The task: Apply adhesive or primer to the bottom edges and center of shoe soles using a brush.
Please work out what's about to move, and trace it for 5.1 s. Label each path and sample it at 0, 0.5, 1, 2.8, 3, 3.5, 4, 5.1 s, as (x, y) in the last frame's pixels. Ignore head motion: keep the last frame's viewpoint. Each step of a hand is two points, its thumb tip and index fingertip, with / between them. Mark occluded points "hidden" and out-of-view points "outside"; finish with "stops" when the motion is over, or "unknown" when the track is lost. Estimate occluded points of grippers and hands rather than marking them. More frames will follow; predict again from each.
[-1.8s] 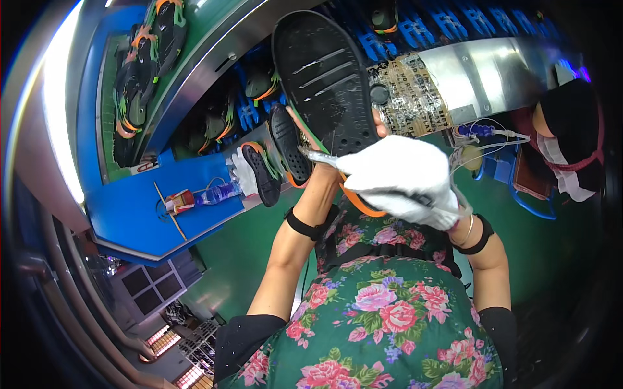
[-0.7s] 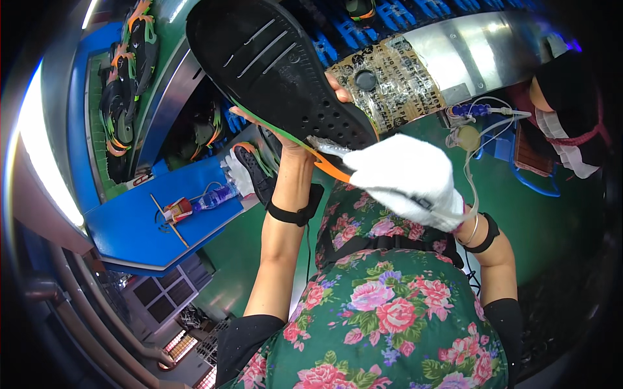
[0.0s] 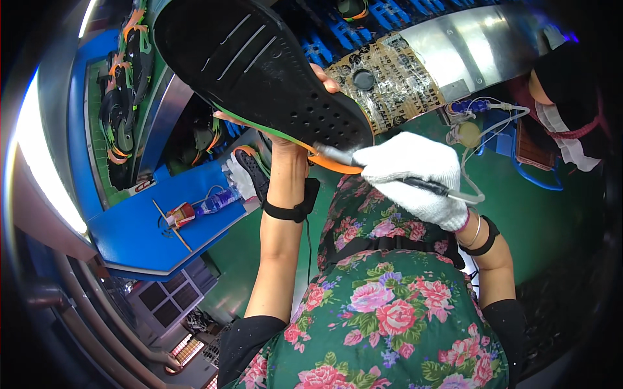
glue brush with feed tube: (372, 168) (364, 173) (381, 171) (400, 157) (402, 151) (381, 108) (372, 97) (366, 131)
black sole with orange-green trim: (259, 76) (275, 72) (301, 80) (355, 127) (357, 118) (357, 119) (368, 120) (320, 85)
left hand: (213, 128)/(308, 72) (217, 118)/(300, 51) (225, 102)/(317, 48) (326, 125)/(355, 117) (311, 131)/(342, 116) (309, 134)/(377, 109) (329, 133)/(372, 117) (291, 109)/(347, 72)
right hand: (375, 186)/(364, 175) (366, 187)/(361, 178) (379, 180)/(373, 168) (390, 165)/(378, 151) (395, 166)/(388, 148) (385, 136)/(362, 115) (375, 129)/(354, 108) (370, 152)/(357, 137)

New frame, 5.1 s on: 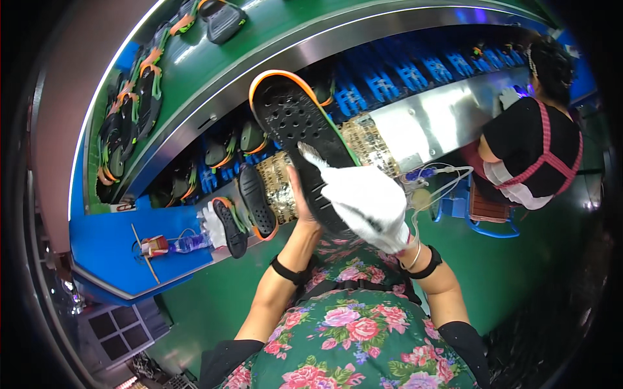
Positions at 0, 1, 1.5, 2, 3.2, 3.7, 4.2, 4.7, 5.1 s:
glue brush with feed tube: (339, 185) (335, 208) (338, 228) (338, 213) (374, 167) (361, 186) (370, 189) (383, 184) (392, 170)
black sole with orange-green trim: (307, 151) (287, 138) (308, 141) (337, 148) (213, 148) (168, 78) stops
black sole with orange-green trim: hidden hidden hidden hidden (197, 32) (197, 32) (235, 16) (244, 11) (214, 155)
left hand: (281, 166)/(328, 143) (259, 154)/(321, 122) (263, 150)/(332, 126) (290, 149)/(327, 144) (175, 202)/(246, 142) (181, 87)/(192, 78) (251, 36)/(244, 32) (214, 53)/(214, 47) (148, 173)/(150, 154)
right hand: (340, 201)/(333, 188) (337, 223)/(329, 217) (340, 233)/(333, 227) (341, 232)/(330, 224) (374, 177)/(372, 166) (353, 190)/(349, 180) (358, 192)/(355, 183) (378, 187)/(374, 177) (398, 174)/(395, 160)

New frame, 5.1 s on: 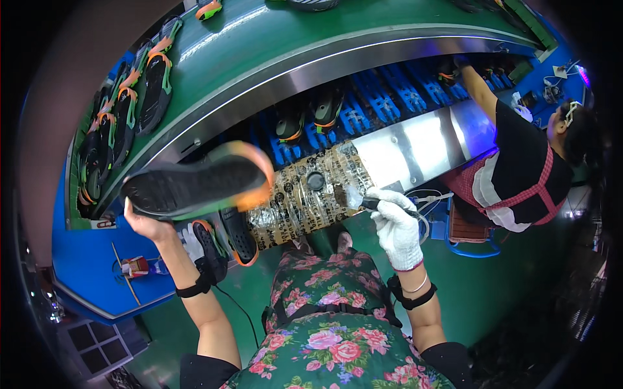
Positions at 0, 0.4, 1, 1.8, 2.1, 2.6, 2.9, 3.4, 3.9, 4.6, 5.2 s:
glue brush with feed tube: (375, 204) (324, 223) (335, 227) (343, 199) (331, 208) (319, 239) (319, 242) (328, 234) (329, 250) (334, 251) (336, 251)
black sole with orange-green trim: (198, 185) (306, 258) (306, 234) (322, 227) (315, 219) (312, 207) (305, 206) (307, 199) (310, 182) stops
left hand: (130, 195)/(132, 175) (265, 189)/(289, 191) (254, 223)/(310, 209) (272, 224)/(330, 206) (271, 217)/(324, 199) (263, 208)/(318, 193) (268, 204)/(318, 195) (257, 196)/(319, 196) (250, 186)/(312, 180) (267, 178)/(308, 174) (262, 175)/(302, 169)
right hand: (381, 209)/(378, 195) (328, 234)/(324, 217) (334, 236)/(330, 219) (334, 233)/(324, 210) (328, 243)/(317, 222) (320, 248)/(308, 234) (320, 256)/(307, 248) (323, 254)/(315, 242) (327, 262)/(316, 250) (334, 264)/(325, 251) (336, 267)/(330, 253)

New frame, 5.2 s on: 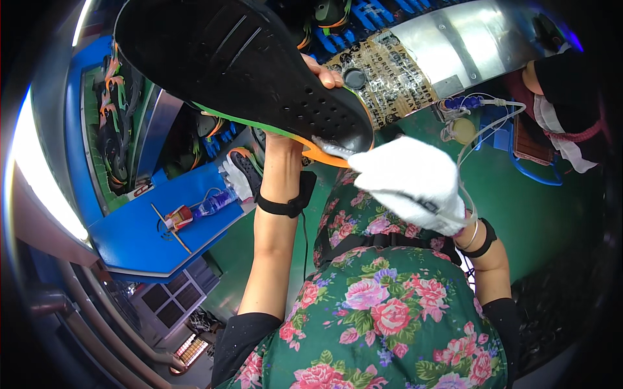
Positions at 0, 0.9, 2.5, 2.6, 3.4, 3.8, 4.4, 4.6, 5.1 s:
glue brush with feed tube: (372, 170) (366, 164) (391, 145) (393, 138) (367, 147) (326, 99) (323, 148) (334, 118) (332, 167)
black sole with orange-green trim: (251, 76) (270, 78) (356, 98) (353, 103) (325, 119) (334, 120) (335, 113) (330, 111) (300, 95)
left hand: (253, 89)/(308, 67) (225, 102)/(314, 64) (313, 79)/(363, 79) (314, 84)/(363, 80) (291, 153)/(330, 121) (294, 139)/(350, 104) (303, 140)/(349, 114) (295, 134)/(342, 106) (270, 120)/(344, 77)
right hand: (375, 191)/(362, 176) (373, 184)/(367, 177) (386, 165)/(378, 158) (390, 147)/(383, 139) (365, 159)/(347, 148) (345, 138)/(298, 111) (334, 160)/(307, 150) (345, 149)/(316, 138) (337, 186)/(319, 179)

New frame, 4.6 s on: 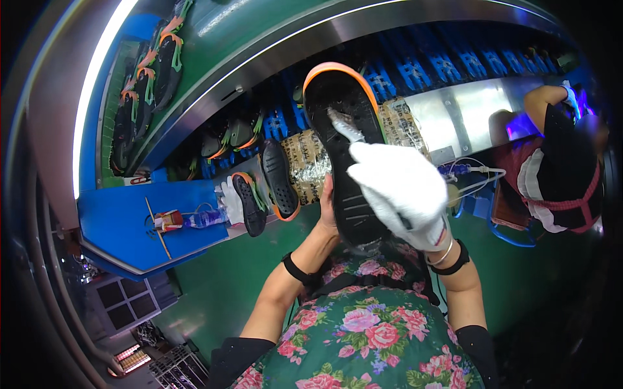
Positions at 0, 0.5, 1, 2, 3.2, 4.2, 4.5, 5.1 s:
glue brush with feed tube: (370, 160) (355, 200) (359, 191) (366, 215) (385, 196) (404, 178) (408, 179) (424, 173)
black sole with orange-green trim: (350, 158) (334, 137) (313, 130) (345, 131) (375, 136) (223, 14) stops
left hand: (314, 171)/(360, 156) (299, 152)/(369, 132) (286, 139)/(355, 113) (284, 133)/(369, 110) (341, 138)/(374, 143) (219, 34)/(249, 27) outside (230, 63)/(230, 54)
right hand: (369, 187)/(356, 172) (354, 217)/(344, 206) (359, 213)/(347, 200) (362, 233)/(354, 225) (380, 206)/(378, 198) (394, 178)/(392, 166) (401, 182)/(400, 168) (416, 175)/(415, 164)

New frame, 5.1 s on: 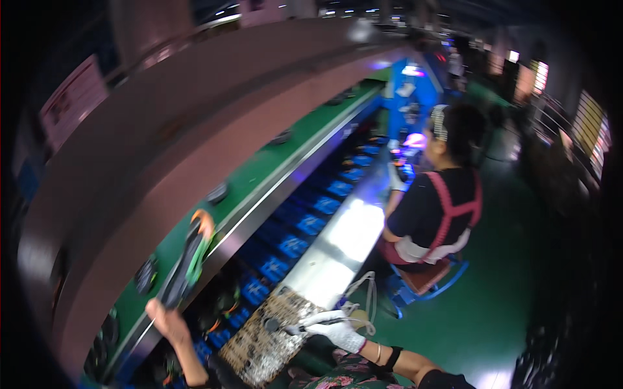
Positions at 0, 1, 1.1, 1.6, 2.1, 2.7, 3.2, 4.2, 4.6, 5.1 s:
glue brush with feed tube: (313, 325) (293, 326) (296, 326) (279, 338) (277, 348) (272, 353) (282, 341) (294, 360) (295, 362) (300, 362)
black sole with orange-green trim: (188, 261) (291, 357) (289, 359) (273, 348) (289, 347) (278, 338) (273, 337) (248, 327) (239, 323) (225, 322)
left hand: (157, 305)/(155, 298) (250, 342)/(287, 335) (255, 347)/(291, 339) (235, 353)/(256, 330) (251, 357)/(284, 330) (257, 350)/(281, 330) (243, 345)/(277, 324) (215, 340)/(269, 323) (205, 343)/(257, 315) (197, 347)/(245, 311)
right hand: (310, 329)/(304, 323) (289, 333)/(280, 321) (289, 333)/(280, 323) (279, 343)/(271, 337) (281, 353)/(268, 345) (279, 360)/(266, 353) (289, 357)/(275, 349) (300, 368)/(287, 365) (301, 369)/(291, 365) (303, 368)/(294, 363)

